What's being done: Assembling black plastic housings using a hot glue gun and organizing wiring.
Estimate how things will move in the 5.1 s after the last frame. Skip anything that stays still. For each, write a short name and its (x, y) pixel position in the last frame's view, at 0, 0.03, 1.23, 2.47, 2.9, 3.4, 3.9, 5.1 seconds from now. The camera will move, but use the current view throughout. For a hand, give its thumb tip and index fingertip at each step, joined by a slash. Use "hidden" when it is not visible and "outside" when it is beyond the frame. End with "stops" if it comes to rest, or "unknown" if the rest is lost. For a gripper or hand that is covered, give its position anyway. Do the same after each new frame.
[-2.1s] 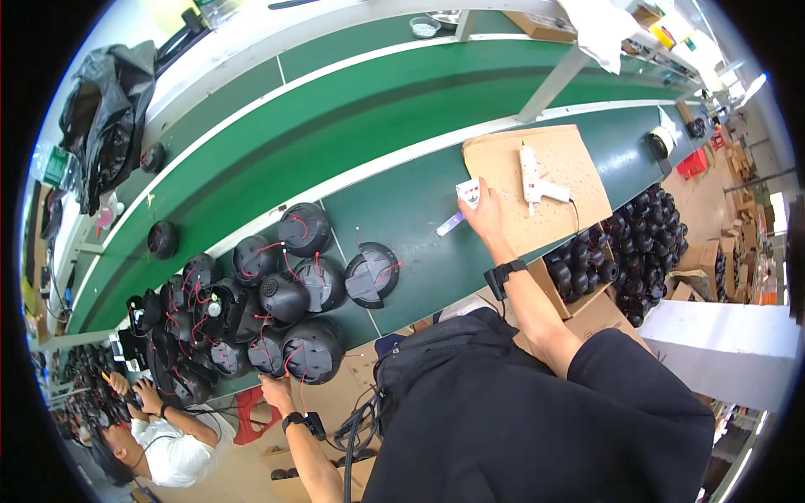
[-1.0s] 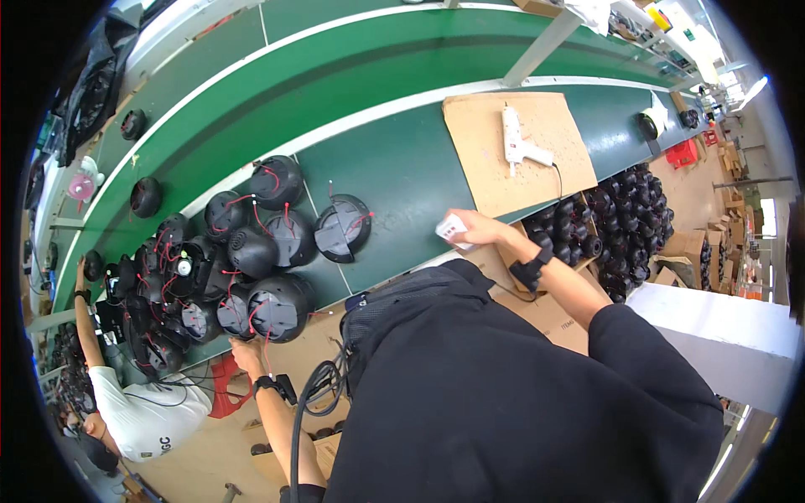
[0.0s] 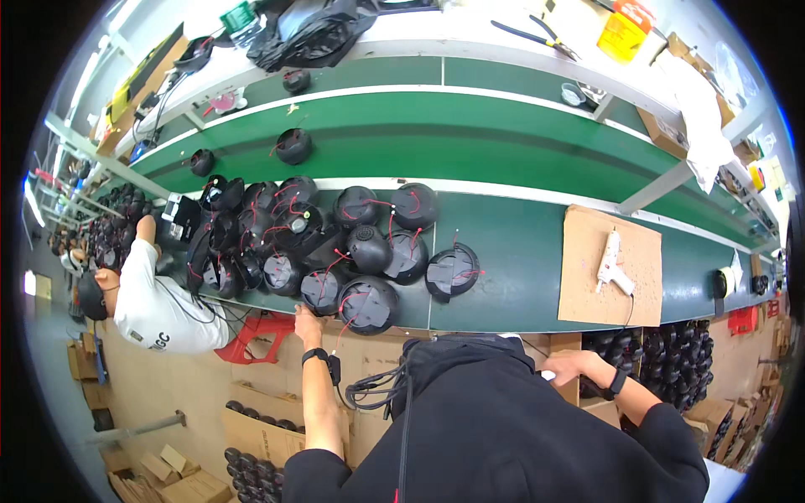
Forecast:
left hand: (332, 321)/(301, 304) (332, 320)/(301, 303) (315, 317)/(296, 308) (326, 322)/(300, 305) (333, 321)/(303, 304) (333, 322)/(302, 304) (331, 322)/(300, 305) (325, 320)/(299, 305)
right hand: (550, 384)/(537, 378) (550, 385)/(536, 378) (518, 364)/(517, 353) (512, 354)/(505, 347) (554, 369)/(549, 362) (537, 354)/(534, 340) (515, 346)/(529, 339) (532, 353)/(535, 350)

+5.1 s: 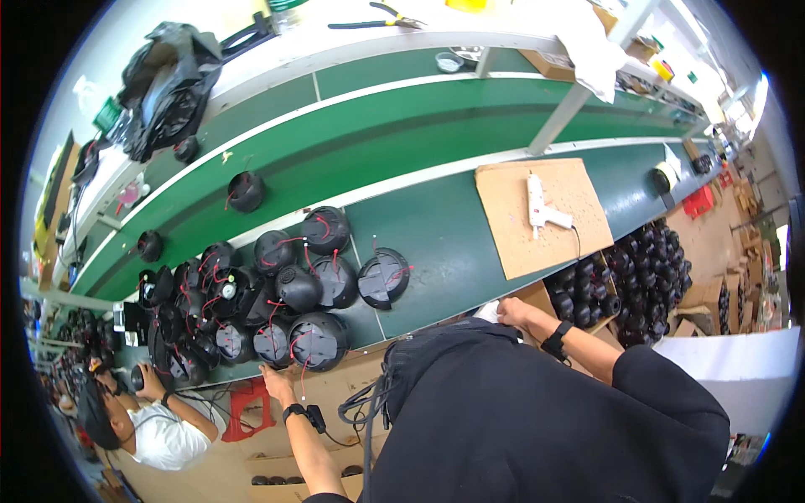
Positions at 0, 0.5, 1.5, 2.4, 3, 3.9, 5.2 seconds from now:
white hot glue gun: (540, 209) (540, 209) (540, 209) (546, 204) (574, 200) (587, 215) (531, 225)
black round housing with red wires: (245, 191) (245, 191) (245, 191) (245, 191) (245, 191) (333, 150) (485, 242)
left hand: (293, 369)/(265, 364) (287, 375)/(259, 369) (289, 368)/(262, 361) (392, 427)/(391, 416) (369, 182)/(363, 187) (331, 175)/(317, 185) (480, 251)/(480, 239)
right hand: (498, 320)/(500, 316) (509, 322)/(505, 310) (527, 304)/(524, 307) (550, 228)/(547, 209) (570, 235)/(559, 227) (591, 253)/(587, 250) (561, 264)/(549, 256)

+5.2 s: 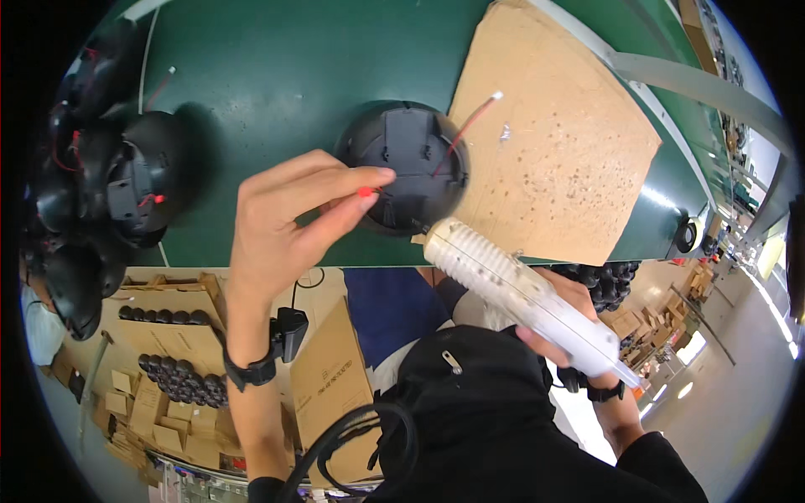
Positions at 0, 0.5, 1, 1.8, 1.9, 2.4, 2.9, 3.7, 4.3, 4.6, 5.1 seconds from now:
white hot glue gun: (535, 302) (513, 285) (450, 287) (446, 289) (450, 290) (456, 285) (486, 294) (500, 287) (507, 288) (508, 291) (508, 283)
left hand: (362, 200)/(378, 172) (351, 230)/(354, 214) (382, 123)/(379, 122) (382, 124)/(380, 122) (381, 127)/(377, 123) (340, 200)/(331, 186) (407, 107)/(388, 110) (478, 106)/(422, 102) (378, 168)/(390, 154) (381, 168)/(390, 152) (371, 196)/(379, 181)
right hand: (519, 328)/(512, 296) (513, 343)/(512, 301) (475, 330)/(482, 296) (474, 331)/(482, 302) (477, 330)/(485, 301) (478, 328)/(487, 297) (492, 333)/(505, 295) (501, 330)/(518, 301) (507, 330)/(520, 305) stops

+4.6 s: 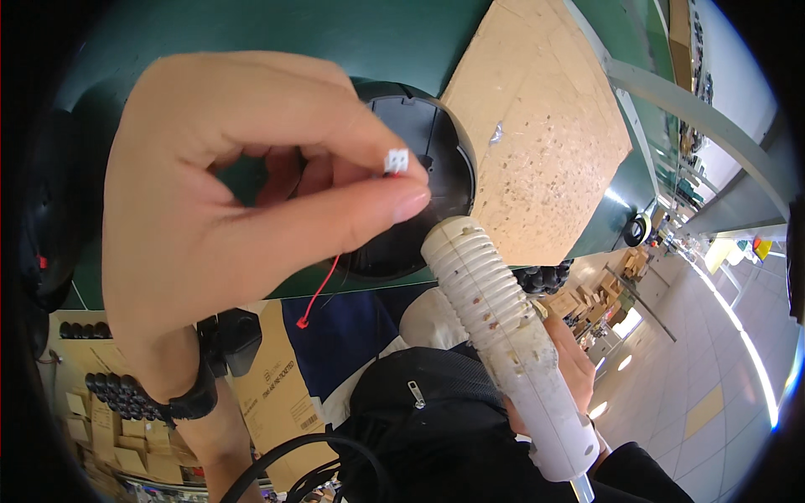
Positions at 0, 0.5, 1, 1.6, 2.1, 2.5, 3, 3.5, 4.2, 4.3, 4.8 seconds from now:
white hot glue gun: (516, 348) (518, 339) (522, 350) (604, 273) (593, 278) (580, 282) (570, 260) (583, 257) (563, 311) (542, 325) (427, 373)
black round housing with red wires: (409, 157) (409, 157) (409, 157) (277, 136) outside stops
left hand: (366, 202)/(382, 176) (347, 248)/(361, 224) (265, 228)/(357, 87) (333, 240)/(207, 91) unknown
right hand: (496, 370)/(515, 346) (500, 368)/(515, 346) (512, 386)/(524, 356) (583, 300)/(583, 273) (565, 319)/(580, 280) (556, 319)/(563, 289) (549, 300)/(550, 276) (562, 294)/(563, 262) (546, 348)/(547, 306) (530, 362)/(538, 331) (457, 403)/(447, 364)

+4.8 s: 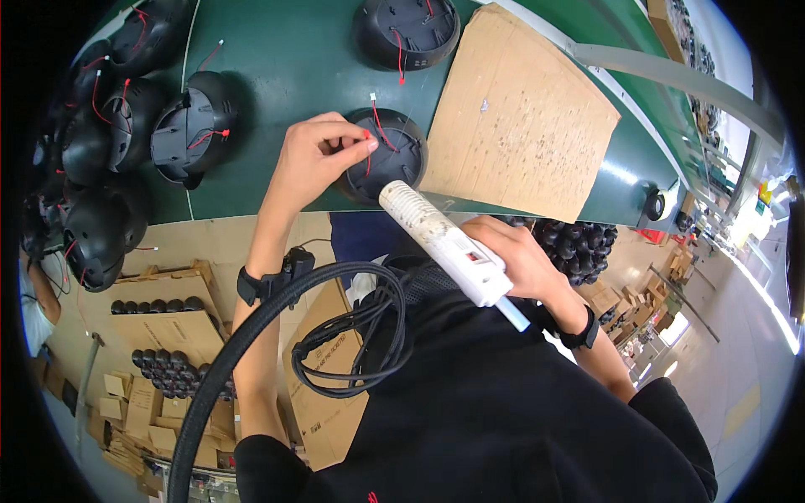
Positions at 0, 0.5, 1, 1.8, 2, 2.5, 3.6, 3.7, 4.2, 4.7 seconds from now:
white hot glue gun: (449, 245) (430, 249) (432, 245) (436, 246) (438, 247) (447, 245) (442, 239) (442, 242) (447, 234) (450, 239)
left hand: (367, 148)/(364, 142) (368, 143)/(363, 144) (365, 145)/(362, 145) (344, 201)/(344, 196) (342, 196)/(342, 190) (382, 127)/(384, 118) (400, 118)/(399, 114) (384, 123)/(386, 120) (363, 132)/(365, 128) (368, 130)/(369, 128)
right hand: (472, 275)/(461, 235) (457, 270)/(449, 242) (453, 271)/(454, 243) (454, 269)/(456, 244) (454, 272)/(456, 247) (463, 268)/(463, 235) (456, 261)/(462, 239) (459, 265)/(465, 242) (460, 259)/(468, 240) (460, 267)/(471, 244)

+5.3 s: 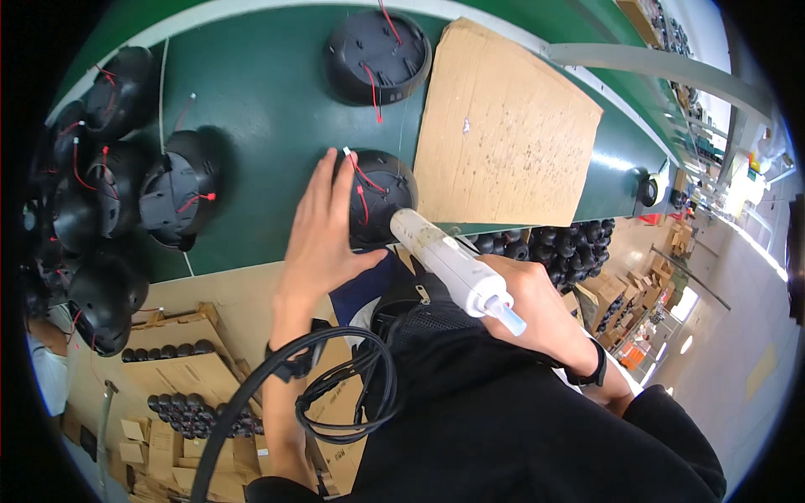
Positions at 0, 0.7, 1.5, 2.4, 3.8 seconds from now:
white hot glue gun: (455, 267) (499, 133) (523, 159) hidden hidden
black round housing with red wires: (377, 58) (377, 58) (382, 44) (225, 443) (212, 405)
black round housing with red wires: (371, 199) (304, 227) (360, 378) (311, 399) (231, 395)
left hand: (374, 246)/(351, 154) (335, 253)/(249, 224) (377, 370)/(350, 387) (319, 393)/(308, 403) (230, 390)/(239, 399)
right hand: (474, 305)/(476, 276) (513, 160)/(531, 127) (375, 67)/outside (248, 431)/(192, 438) (218, 397)/(209, 406)

